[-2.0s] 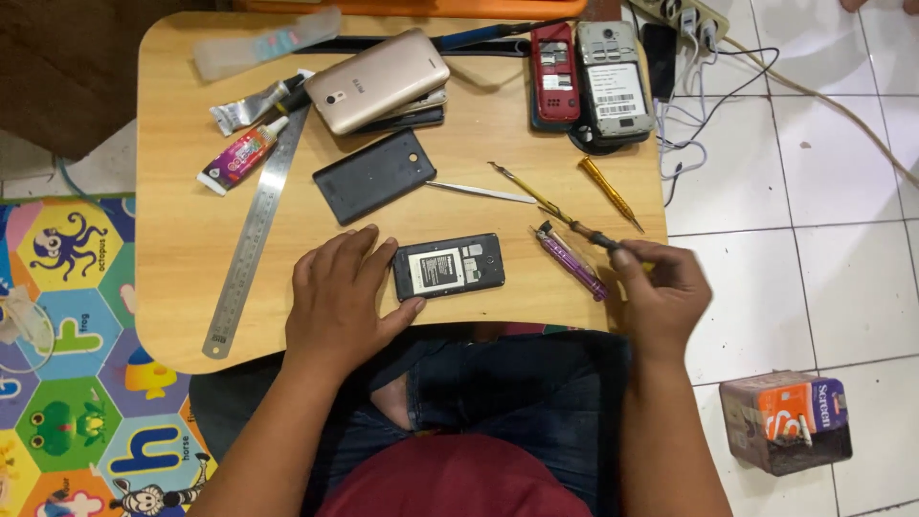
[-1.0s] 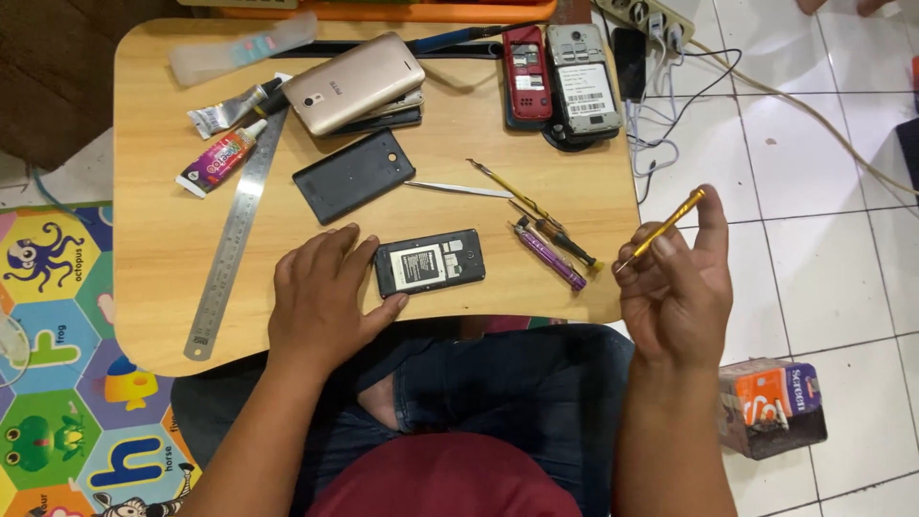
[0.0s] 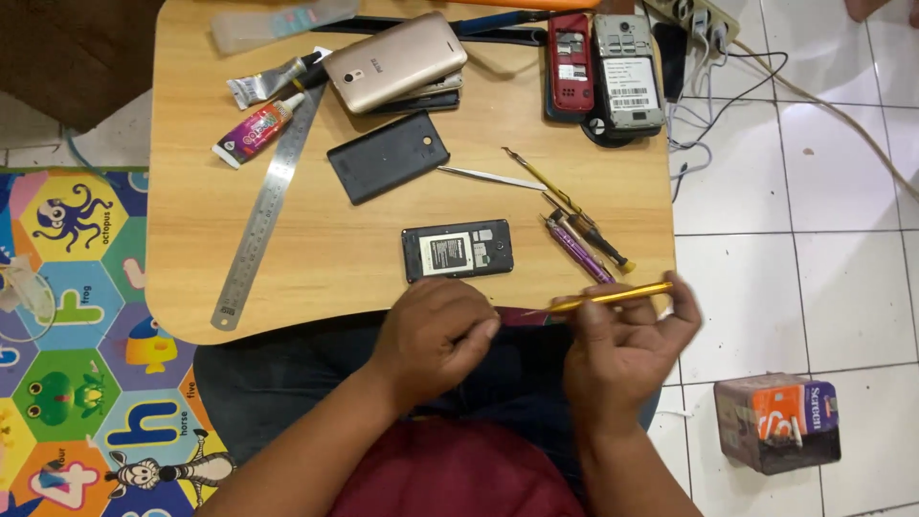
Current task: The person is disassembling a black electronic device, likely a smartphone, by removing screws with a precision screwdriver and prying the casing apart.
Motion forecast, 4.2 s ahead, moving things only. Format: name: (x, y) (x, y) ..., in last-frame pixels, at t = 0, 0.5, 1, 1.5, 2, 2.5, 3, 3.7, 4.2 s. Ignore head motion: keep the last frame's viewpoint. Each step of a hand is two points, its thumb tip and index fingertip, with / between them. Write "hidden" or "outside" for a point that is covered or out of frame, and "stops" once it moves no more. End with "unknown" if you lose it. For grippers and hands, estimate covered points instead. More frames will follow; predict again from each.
gold precision screwdriver: (610, 297) (569, 263) (592, 261) (594, 261) (566, 261) (552, 261) (533, 249) stops
left hand: (492, 324)/(490, 324) (426, 280)/(405, 212) (430, 279)/(411, 219) stops
right hand: (593, 306)/(666, 274) (553, 267)/(630, 250) (594, 254)/(644, 238) (590, 257)/(657, 242) (553, 270)/(626, 254) (540, 266)/(596, 246) (524, 258)/(553, 231) (536, 252)/(557, 237) (539, 254)/(557, 233)

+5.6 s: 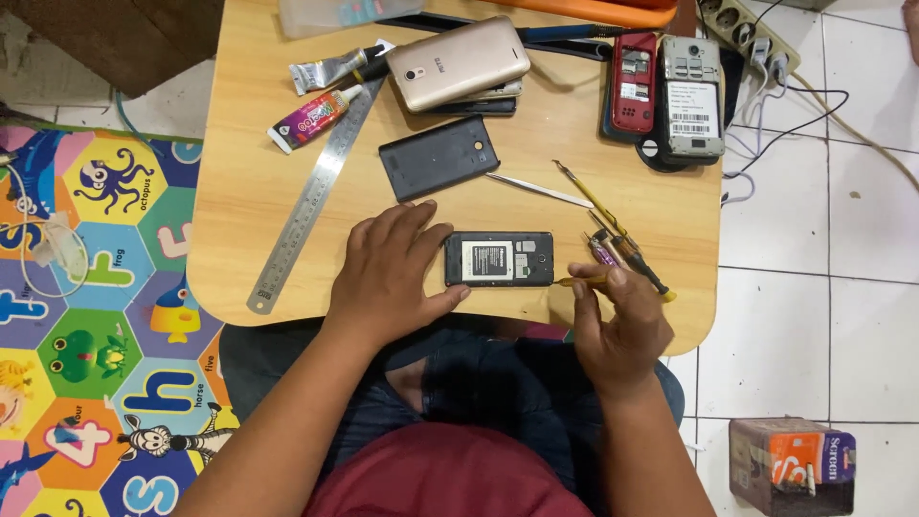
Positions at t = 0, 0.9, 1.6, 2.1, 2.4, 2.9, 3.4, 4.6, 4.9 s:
gold precision screwdriver: (586, 280) outside outside outside outside hidden hidden (698, 279) (767, 315)
left hand: (460, 292)/(447, 227) (468, 286)/(449, 216) (461, 281)/(443, 213) (463, 273)/(446, 210) (464, 272)/(448, 209) (464, 275)/(446, 208) (465, 274)/(449, 207) (462, 276)/(451, 206) (461, 278)/(456, 213)
right hand: (579, 278)/(618, 264) (843, 334)/(904, 326) (861, 350)/(886, 344) (865, 337)/(869, 328) (894, 354)/(900, 358) outside outside (661, 257)/(656, 247) (642, 265)/(644, 246)

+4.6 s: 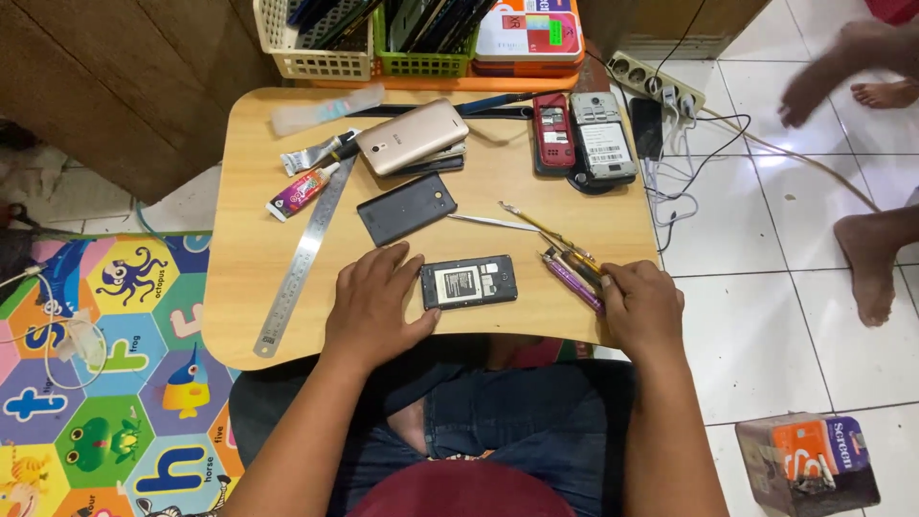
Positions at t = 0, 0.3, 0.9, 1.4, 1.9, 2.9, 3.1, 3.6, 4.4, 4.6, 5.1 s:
right hand: (607, 279)/(604, 272) (587, 284)/(584, 268) (533, 308)/(522, 291) (600, 298)/(608, 295) (592, 298)/(599, 296) (637, 287)/(639, 282) (632, 288)/(633, 284) (585, 313)/(597, 310) (569, 275)/(593, 281) (546, 279)/(571, 275) (552, 287)/(591, 264)

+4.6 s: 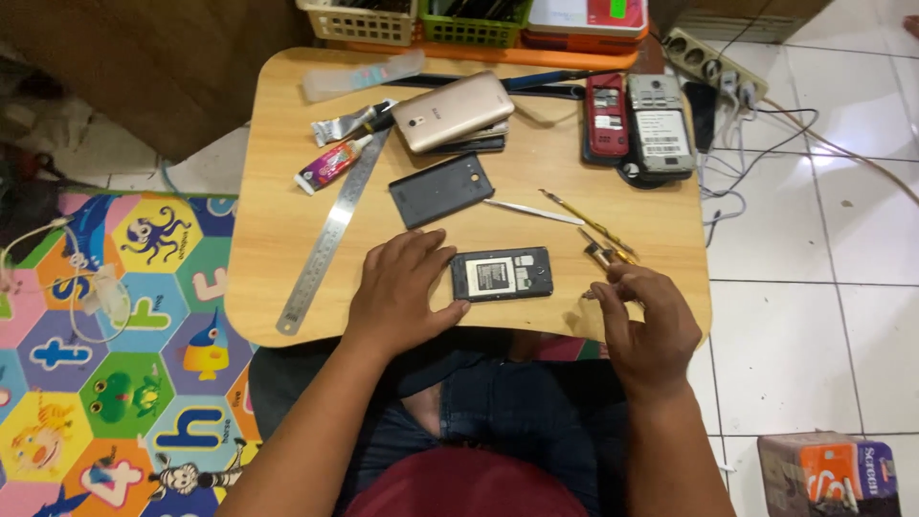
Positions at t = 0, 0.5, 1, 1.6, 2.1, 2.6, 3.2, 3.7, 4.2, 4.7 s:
black smartphone with exposed battery: (501, 274) (501, 275) (504, 275) (503, 276) (504, 276) (503, 276) (504, 276) (507, 281) (512, 295) (521, 332)
purple precision screwdriver: (605, 293) (604, 282) (594, 279) (581, 281) (580, 272) (583, 278) (585, 275) (571, 286) (557, 296) (517, 291)
left hand: (464, 307)/(451, 250) (465, 308)/(454, 251) (466, 309)/(455, 252) (466, 309)/(454, 253) (467, 310)/(454, 253) (467, 310)/(454, 253) (467, 309)/(454, 253) (470, 308)/(460, 253) (467, 303)/(462, 259) (485, 369)/(523, 314)
right hand: (594, 278)/(624, 276) (598, 286)/(646, 266) (590, 282)/(634, 264) (561, 279)/(590, 264) (560, 278)/(587, 256) (569, 281)/(590, 264) (629, 259)/(615, 256) (617, 269)/(589, 284) (588, 270)/(569, 287) (544, 250)/(537, 254)

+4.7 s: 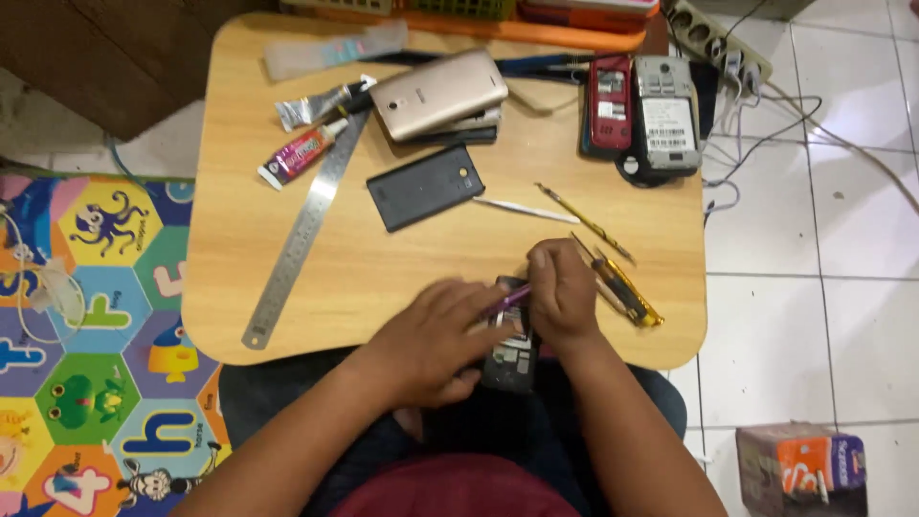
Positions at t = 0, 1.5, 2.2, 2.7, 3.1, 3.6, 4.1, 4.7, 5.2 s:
black smartphone with exposed battery: (510, 333) (476, 262) (480, 258) (480, 259) (482, 261) (484, 259) stops
purple precision screwdriver: (508, 300) (582, 278) (691, 272) (595, 268) (579, 268) (575, 268) (564, 260) (559, 256) (547, 267)
left hand: (470, 375)/(513, 321) (466, 293)/(462, 232) (471, 290)/(462, 230) (472, 291)/(463, 231) (473, 295)/(466, 232) (475, 293)/(466, 232) (477, 286)/(466, 230) stops
right hand: (538, 251)/(530, 253) (561, 270)/(593, 263) (710, 265)/(763, 259) (595, 266)/(651, 256) (580, 269)/(628, 256) (571, 268)/(615, 252) (547, 259)/(568, 249) (542, 264)/(563, 232) (532, 272)/(557, 263)

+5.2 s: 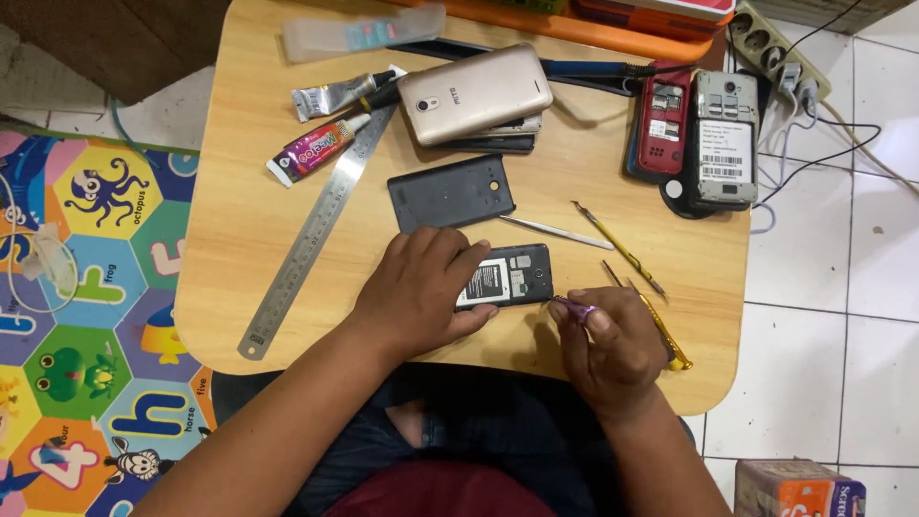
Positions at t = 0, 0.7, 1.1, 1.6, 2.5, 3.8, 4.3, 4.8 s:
black smartphone with exposed battery: (500, 276) (493, 275) (491, 272) (493, 269) (484, 273) (489, 281) (495, 282) (523, 301)
purple precision screwdriver: (576, 309) (578, 301) (615, 303) hidden hidden (558, 304) (761, 302) (681, 338)
left hand: (489, 309)/(483, 245) (484, 306)/(477, 247) (488, 307)/(479, 241) (486, 307)/(480, 243) (483, 302)/(475, 239) (481, 308)/(476, 245) (483, 308)/(478, 244) (530, 331)/(542, 282)
right hand: (555, 308)/(590, 312) (597, 306)/(619, 306) (655, 297)/(618, 303) (617, 303)/(595, 320) (563, 294)/(615, 316) (574, 320)/(577, 317) (762, 344)/(774, 311) (672, 371)/(695, 346)

